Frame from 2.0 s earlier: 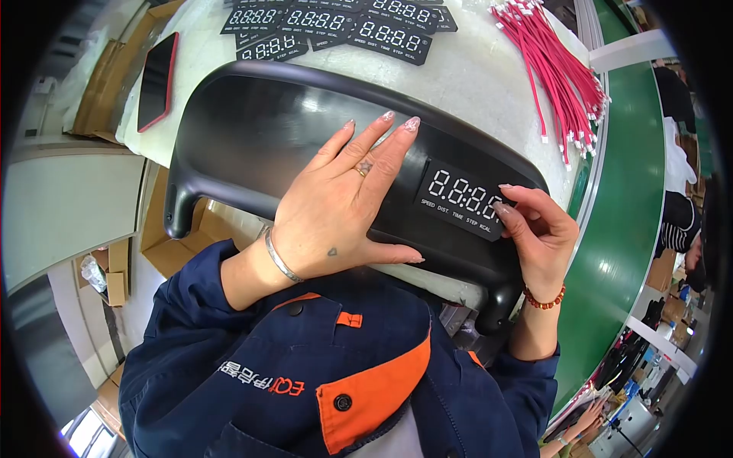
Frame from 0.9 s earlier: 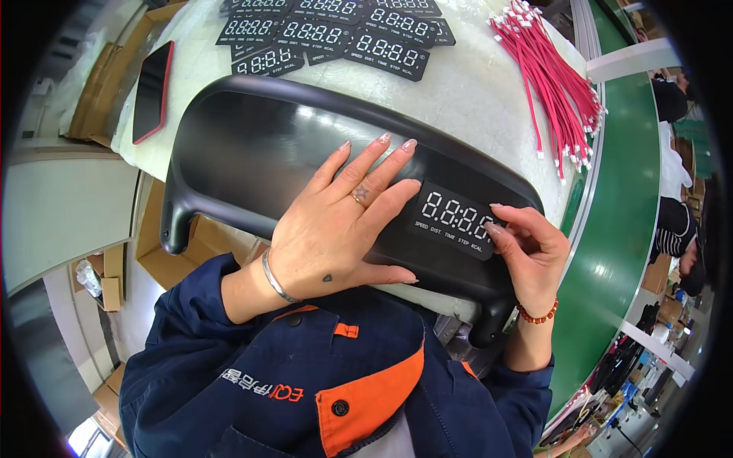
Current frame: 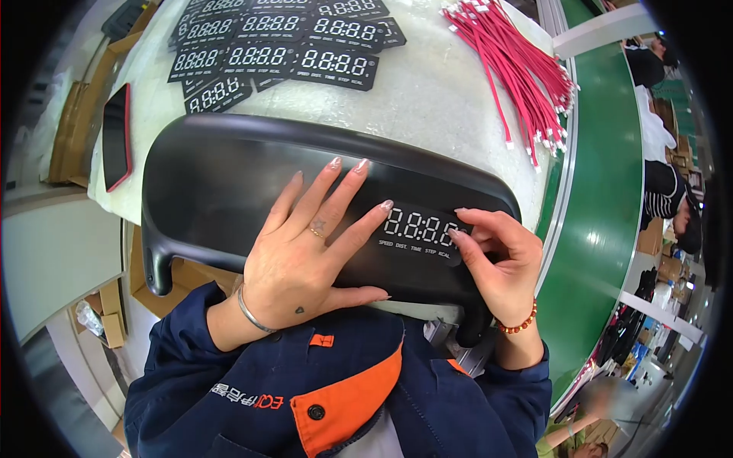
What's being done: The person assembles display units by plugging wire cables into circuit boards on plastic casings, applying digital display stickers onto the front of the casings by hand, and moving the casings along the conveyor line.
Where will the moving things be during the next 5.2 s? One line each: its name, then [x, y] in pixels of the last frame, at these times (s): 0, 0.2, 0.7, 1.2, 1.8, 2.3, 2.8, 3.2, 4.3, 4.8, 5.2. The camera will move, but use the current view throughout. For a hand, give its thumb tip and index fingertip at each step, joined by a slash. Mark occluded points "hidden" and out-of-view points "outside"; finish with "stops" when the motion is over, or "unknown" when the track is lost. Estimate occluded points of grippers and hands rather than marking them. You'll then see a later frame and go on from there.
black plastic console casing: [326, 210] [331, 212] [338, 211] [341, 212] [344, 213] [370, 183] [347, 195] [324, 213] [365, 231] [360, 227] [357, 226]
black digital display sticker: [419, 234] [420, 233] [421, 230] [421, 231] [415, 232] [510, 325] hidden hidden hidden hidden hidden
red cable with white connectors: hidden hidden hidden hidden hidden hidden hidden [534, 67] [510, 255] [526, 266] [524, 267]
right hand: [454, 239]/[457, 213] [461, 232]/[469, 216] [460, 237]/[467, 226] [457, 231]/[471, 231] [375, 258]/[418, 179] [620, 312]/[630, 270] [574, 132]/[564, 123] [473, 15]/[478, 14] [465, 256]/[469, 250] [462, 265]/[468, 258] [459, 264]/[461, 258]

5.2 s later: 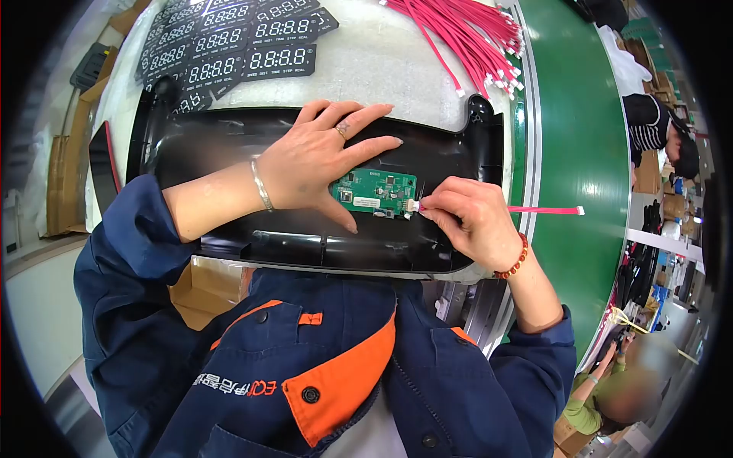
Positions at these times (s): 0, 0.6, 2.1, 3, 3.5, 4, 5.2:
black plastic console casing: [318, 191] [326, 182] [580, 305] stops
red cable with white connectors: [507, 210] [517, 197] hidden [561, 386] stops
black plastic console casing: outside outside outside outside outside [579, 13] [336, 175]
black digital display sticker: hidden hidden [289, 22] [417, 9] [604, 19] hidden [676, 217]
left hand: [344, 224]/[394, 140] [232, 14]/outside [293, 43]/[293, 6] [354, 9]/outside [383, 194]/[404, 148] [388, 194]/[391, 142] [107, 172]/[113, 148]
right hand: [430, 212]/[430, 205] [390, 284]/[398, 268] [312, 21]/[316, 9] [456, 28]/[464, 30] [587, 20]/[590, 23] [539, 5]/outside [658, 252]/[647, 254]

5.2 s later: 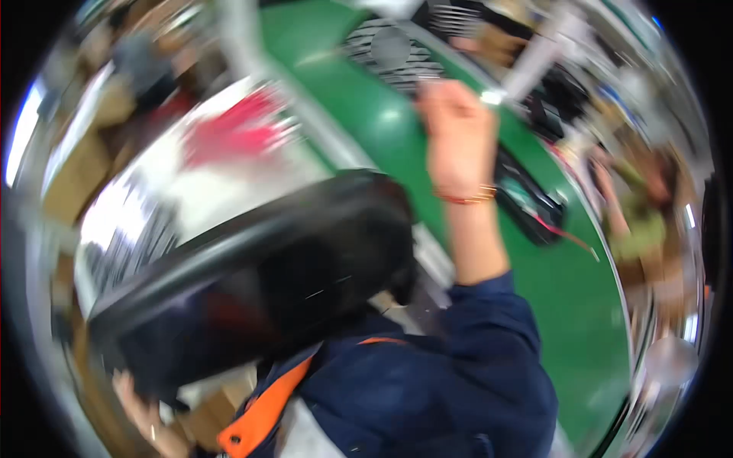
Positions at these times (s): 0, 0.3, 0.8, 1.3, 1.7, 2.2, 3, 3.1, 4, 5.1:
black plastic console casing: [258, 286] [255, 310] [225, 297] [221, 291] [222, 292] [203, 294] [196, 293] [196, 294] [194, 294] [205, 283]
black digital display sticker: [393, 55] [296, 112] [309, 160] [342, 132] [318, 149] [252, 247] stops
left hand: [121, 372]/[118, 360] [150, 363]/[153, 353] [129, 354]/[102, 345] [307, 259]/[281, 225] [230, 274]/[199, 244] [254, 312]/[201, 261] [259, 301]/[198, 251] [258, 302]/[199, 251] [256, 301]/[199, 254] [259, 300]/[222, 257]
right hand: [419, 89]/[416, 104] [323, 129]/[320, 134] [331, 162]/[327, 148] [370, 130]/[368, 120] [345, 154]/[344, 138] [269, 230]/[256, 218] stops

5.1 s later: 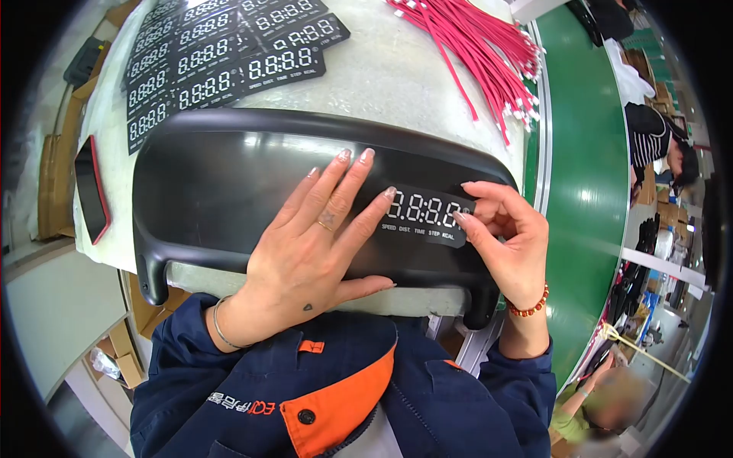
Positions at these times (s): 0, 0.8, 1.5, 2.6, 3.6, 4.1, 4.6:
black plastic console casing: [324, 200] [341, 204] [343, 201] [419, 279] [319, 327] [294, 330] [294, 330]
red cable with white connectors: hidden hidden hidden hidden hidden [488, 24] [668, 291]
left hand: [380, 285]/[386, 196] [376, 285]/[401, 222] [377, 280]/[403, 230] [383, 287]/[386, 188] [123, 228]/[117, 184] [92, 233]/[80, 198] [448, 113]/[439, 141]
right hand: [460, 218]/[463, 193] [462, 212]/[476, 209] [462, 208]/[473, 207] [370, 223]/[431, 147] [556, 214]/[553, 199] [415, 5]/[425, 5] [513, 177]/[510, 162]

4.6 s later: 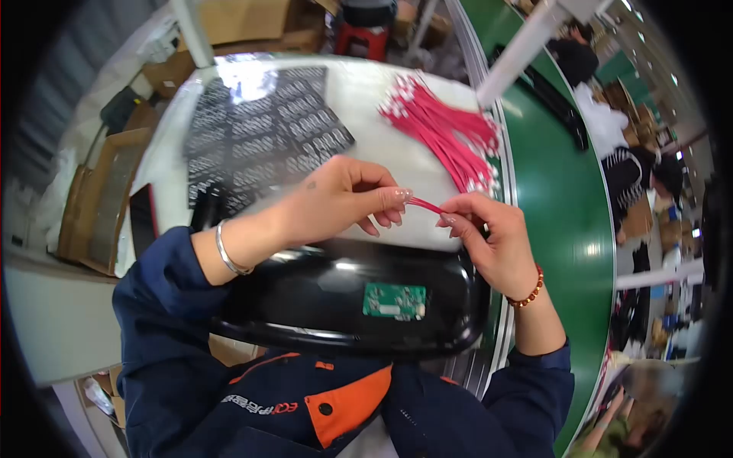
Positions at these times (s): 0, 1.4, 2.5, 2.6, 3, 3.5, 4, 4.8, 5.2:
black plastic console casing: [341, 295] [352, 297] [589, 258] [594, 254] [597, 249] [597, 249] [597, 249] [597, 249] hidden
red cable with white connectors: [441, 211] [435, 306] [601, 358] [602, 343] [606, 320] hidden hidden hidden hidden
black plastic console casing: [550, 97] [550, 97] [550, 97] [550, 97] [569, 116] [632, 114] [518, 257] [337, 264] [337, 264]
left hand: [402, 192]/[403, 208] [377, 315]/[408, 253] [320, 188]/[329, 152] [326, 205]/[333, 164] [366, 240]/[370, 198] [369, 245]/[378, 202] [215, 202]/[239, 159] [456, 343]/[490, 311] [304, 179]/[322, 135]
right hand: [448, 222]/[445, 214] [434, 312]/[435, 307] [574, 290]/[585, 287] [585, 264]/[601, 261] [502, 88]/[507, 88] [634, 108]/[644, 111] [604, 405]/[607, 378] [505, 279]/[498, 264] [382, 167]/[378, 149]

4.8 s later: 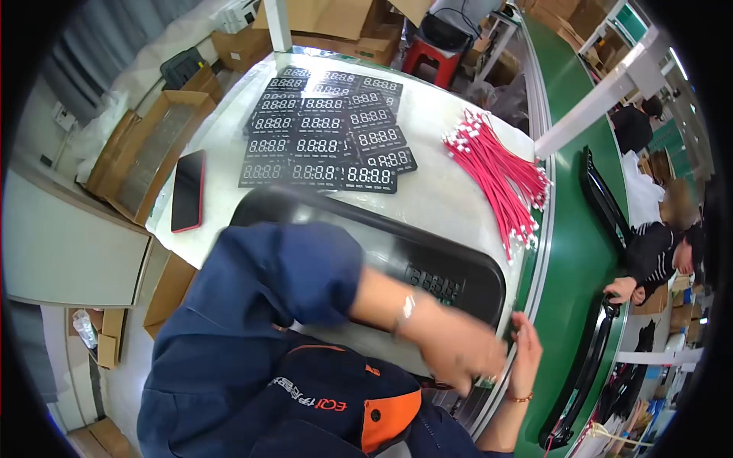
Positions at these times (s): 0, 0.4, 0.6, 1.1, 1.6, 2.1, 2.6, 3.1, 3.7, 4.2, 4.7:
black plastic console casing: [372, 258] [372, 258] [372, 258] [372, 258] [372, 258] [372, 258] [368, 286] [367, 285] hidden hidden [371, 291]
black digital display sticker: [369, 177] [369, 177] [369, 177] [380, 169] [533, 226] [525, 260] [445, 305] stops
left hand: [464, 376]/[502, 354] [362, 190]/[389, 152] [369, 182]/[388, 149] [365, 181]/[387, 144] [475, 352]/[501, 302] [400, 216]/[416, 188] [403, 337]/[427, 268] [404, 332]/[425, 269] unknown
right hand: [520, 328]/[517, 312] [440, 199]/[440, 181] [402, 169]/[405, 154] [404, 167]/[407, 161] [548, 249]/[555, 241] [542, 278]/[551, 265] [468, 313]/[473, 296] stops

